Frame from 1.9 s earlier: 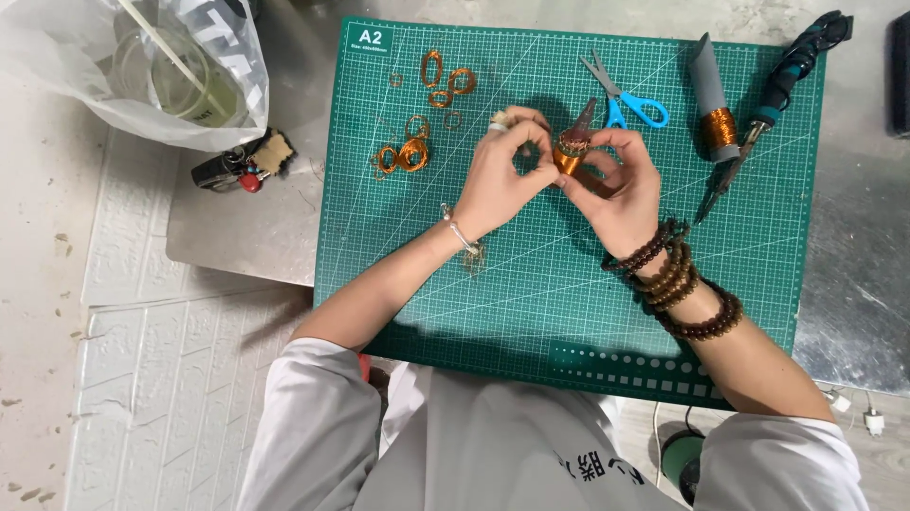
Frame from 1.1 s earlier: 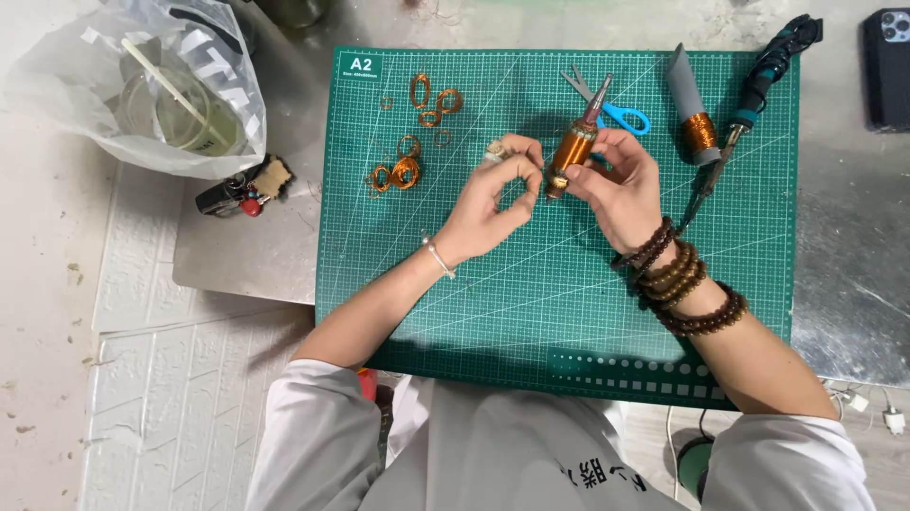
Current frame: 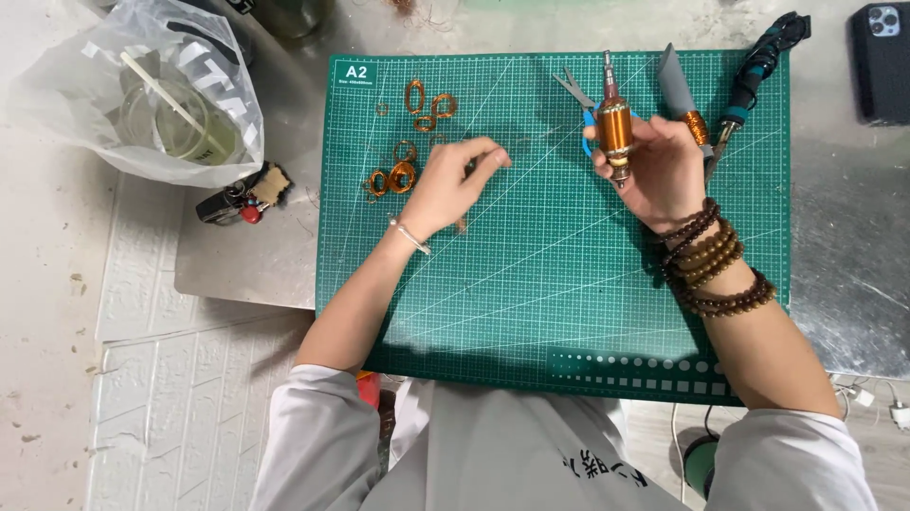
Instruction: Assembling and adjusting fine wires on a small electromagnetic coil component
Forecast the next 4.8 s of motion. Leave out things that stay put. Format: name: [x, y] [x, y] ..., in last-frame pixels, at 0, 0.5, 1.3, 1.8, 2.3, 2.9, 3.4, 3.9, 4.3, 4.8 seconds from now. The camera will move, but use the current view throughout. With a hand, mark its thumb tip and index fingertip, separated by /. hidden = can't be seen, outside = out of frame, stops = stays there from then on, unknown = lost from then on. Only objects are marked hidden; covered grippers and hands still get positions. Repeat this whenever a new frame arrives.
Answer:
copper-wound coil with metal shaft: [614, 126] [618, 137] [640, 132] stops
tangle of fine wire: [462, 224] [472, 207] [490, 177] [490, 179] [511, 199] [517, 167] [513, 176] [521, 190] [518, 195] [508, 187]
left hand: [501, 155]/[510, 168] [486, 176]/[492, 184] [507, 187]/[522, 145] [514, 189]/[522, 169] [540, 212]/[540, 207] [506, 168]/[522, 142] [537, 182]/[550, 168] [536, 188]/[549, 163] [530, 186]/[535, 193] [514, 174]/[528, 165]
right hand: [653, 121]/[597, 117] [604, 147]/[615, 134] [544, 181]/[537, 153] [562, 163]/[554, 159] [561, 167]/[554, 166] [593, 145]/[586, 146] [578, 159]/[568, 159] [583, 157]/[576, 157] [597, 148]/[587, 150] [598, 142]/[589, 147]

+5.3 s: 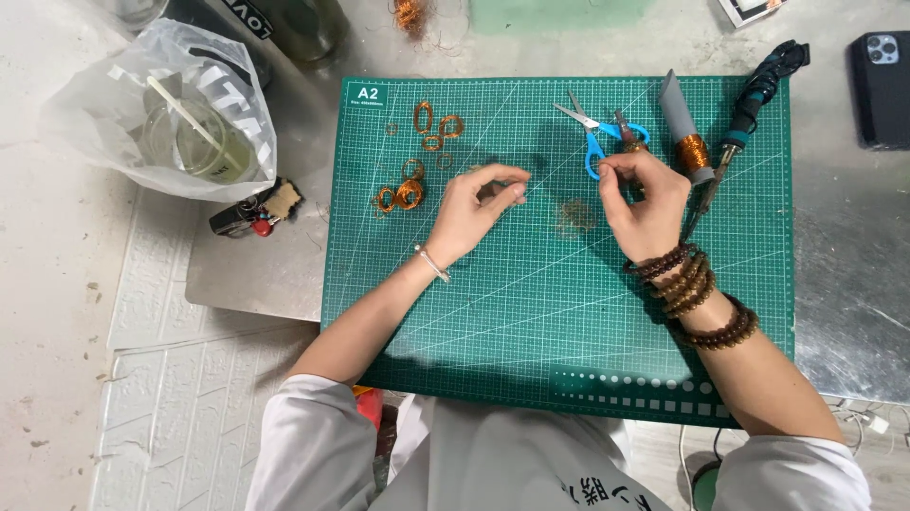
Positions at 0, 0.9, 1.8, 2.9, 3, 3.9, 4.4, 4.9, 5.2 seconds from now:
tangle of fine wire: [574, 217] [528, 205] [528, 195] [525, 183] [522, 187] [426, 203] [507, 200] [526, 208] [530, 215]
left hand: [520, 190]/[528, 177] [532, 193]/[543, 188] [520, 199]/[536, 178] [530, 178]/[550, 163] [536, 183]/[558, 170] [416, 201]/[425, 189] [502, 199]/[513, 182] [532, 215]/[551, 182] [530, 223]/[532, 213]
right hand: [608, 161]/[599, 167] [562, 207]/[553, 183] [591, 176]/[582, 180] [554, 204]/[538, 188] [547, 205]/[532, 179] [564, 197]/[555, 202] [548, 227]/[522, 193] [548, 216]/[540, 230] [556, 214]/[544, 224]

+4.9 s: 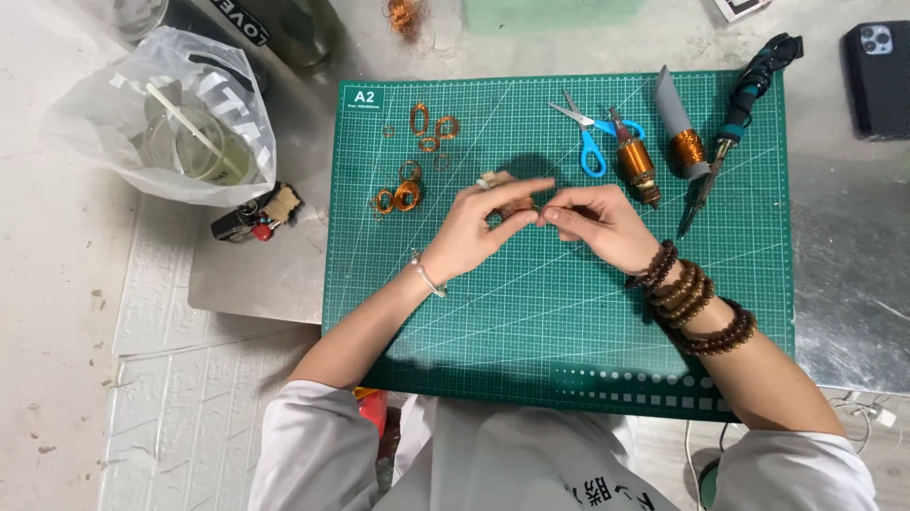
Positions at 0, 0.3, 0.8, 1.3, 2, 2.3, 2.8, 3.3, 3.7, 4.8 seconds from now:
tangle of fine wire: [525, 207] [529, 214] [524, 206] [501, 181] [518, 192] [504, 186] [450, 164] [431, 152] [439, 153] [512, 210]
left hand: [531, 214]/[549, 181] [529, 222]/[531, 212] [523, 207]/[533, 197] [487, 181]/[505, 174] [509, 192]/[525, 183] [493, 189]/[514, 172] [460, 160]/[469, 134] [427, 138]/[428, 123] [433, 139]/[443, 131] [510, 189]/[524, 169]
right hand: [547, 214]/[539, 228] [554, 212]/[543, 223] [554, 207]/[543, 218] [573, 198]/[563, 210] [564, 202]/[549, 206] [571, 196]/[562, 200] [569, 193]/[564, 205] [583, 183]/[580, 188] [593, 166]/[588, 174] [510, 225]/[508, 204]

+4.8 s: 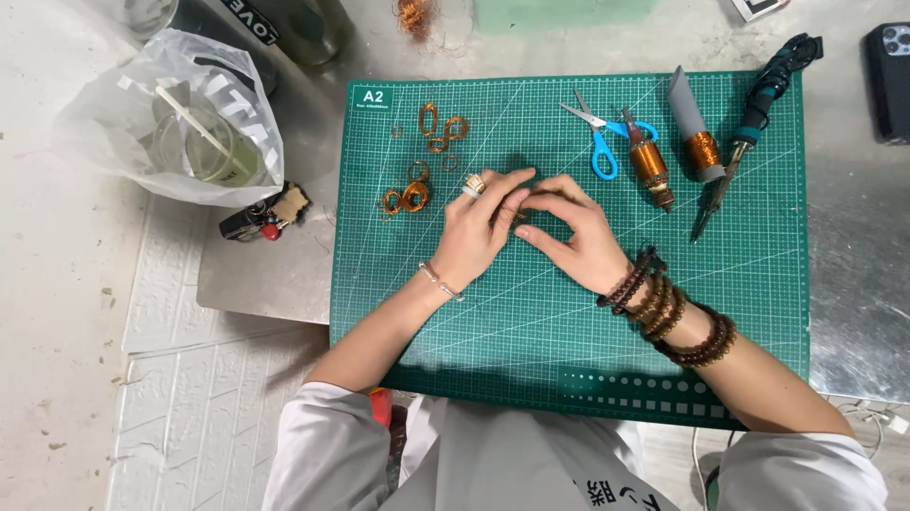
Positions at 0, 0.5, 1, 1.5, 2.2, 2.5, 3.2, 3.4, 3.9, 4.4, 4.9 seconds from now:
tangle of fine wire: [520, 213] [500, 194] [504, 206] [510, 195] [470, 157] [452, 157] [437, 153] [450, 157] [504, 203] [511, 191] [521, 187]
left hand: [519, 192]/[533, 172] [491, 169]/[498, 157] [504, 185]/[508, 170] [495, 177]/[511, 168] [459, 161]/[473, 145] [438, 147]/[444, 135] [425, 144]/[421, 134] [449, 148]/[447, 143] [499, 181]/[505, 172] [502, 195]/[510, 190] [497, 190]/[485, 211]
right hand: [519, 228]/[517, 207] [556, 213]/[543, 216] [542, 225]/[527, 212] [558, 210]/[547, 219] [566, 197]/[556, 205] [579, 192]/[569, 198] [613, 162]/[603, 172] [584, 192]/[573, 170] [518, 198]/[540, 181] [530, 182]/[523, 188] [551, 168]/[544, 179]

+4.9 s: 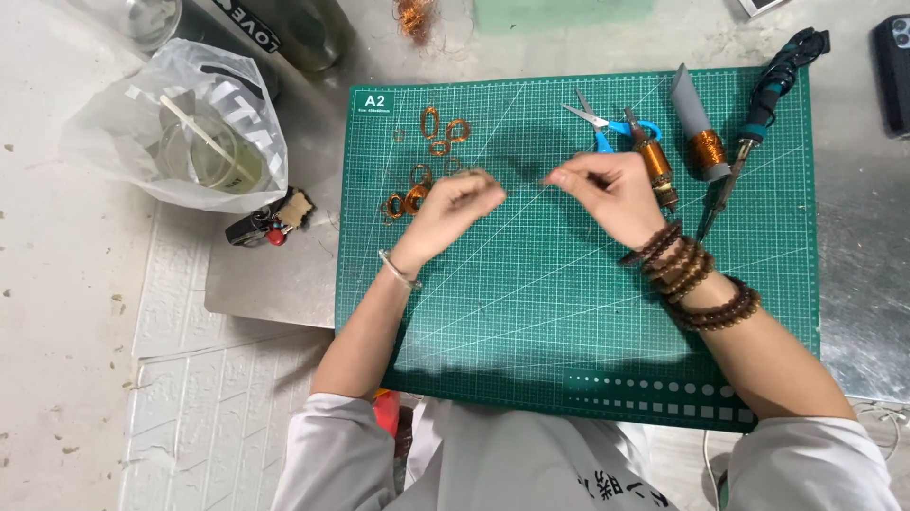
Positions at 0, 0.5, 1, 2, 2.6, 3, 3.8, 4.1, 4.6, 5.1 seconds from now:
tangle of fine wire: [520, 190] [507, 163] [508, 201] [500, 178] [514, 191] [517, 190] [515, 186] [517, 179] [511, 179] [523, 180]
left hand: [497, 194]/[485, 215] [481, 183]/[487, 187] [498, 194]/[507, 196] [477, 173]/[495, 171] [490, 191]/[511, 193] [490, 192]/[504, 179] [483, 195]/[496, 188] [504, 205]/[497, 190] [494, 192]/[494, 181] [507, 201]/[510, 196]
right hand: [550, 171]/[543, 183] [546, 188]/[539, 185] [531, 214]/[516, 215] [538, 202]/[517, 185] [531, 196]/[524, 190] [531, 198]/[526, 191] [538, 187]/[537, 184] [544, 184]/[545, 182] [536, 191]/[539, 162] [519, 210]/[519, 196]

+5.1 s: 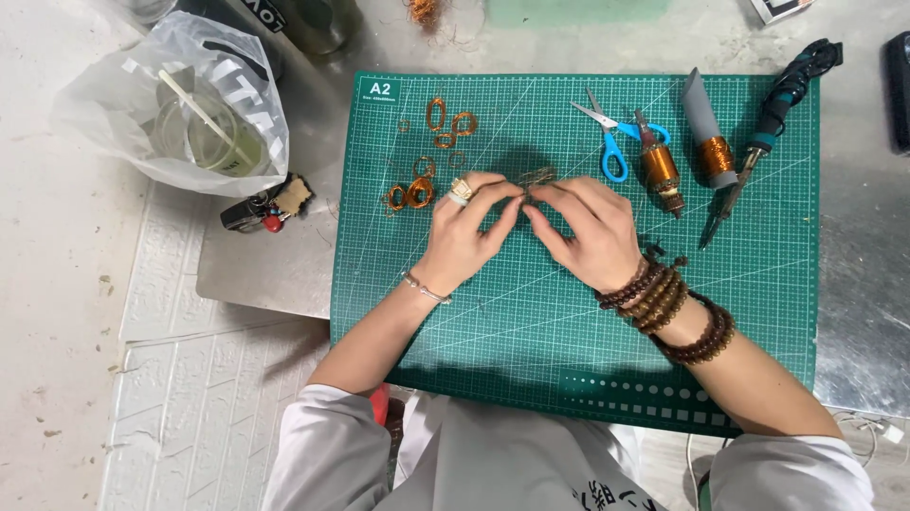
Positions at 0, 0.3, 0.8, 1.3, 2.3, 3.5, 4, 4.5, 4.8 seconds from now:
tangle of fine wire: [535, 177] [541, 181] [540, 182] [537, 182] [529, 204] [537, 189] [514, 216] [531, 209] [543, 196]
left hand: [517, 198]/[521, 193] [523, 206]/[528, 198] [523, 204]/[528, 197] [520, 205]/[530, 199] [521, 210]/[525, 205] [522, 215]/[529, 214] [514, 214]/[513, 219] [506, 223]/[512, 226] [508, 209]/[516, 211]
right hand: [529, 208]/[529, 194] [532, 205]/[533, 198] [542, 197]/[531, 200] [544, 198]/[534, 206] [538, 210]/[529, 205] [531, 220]/[545, 235] [540, 215]/[548, 233] [560, 203]/[565, 218] [565, 194]/[565, 199]

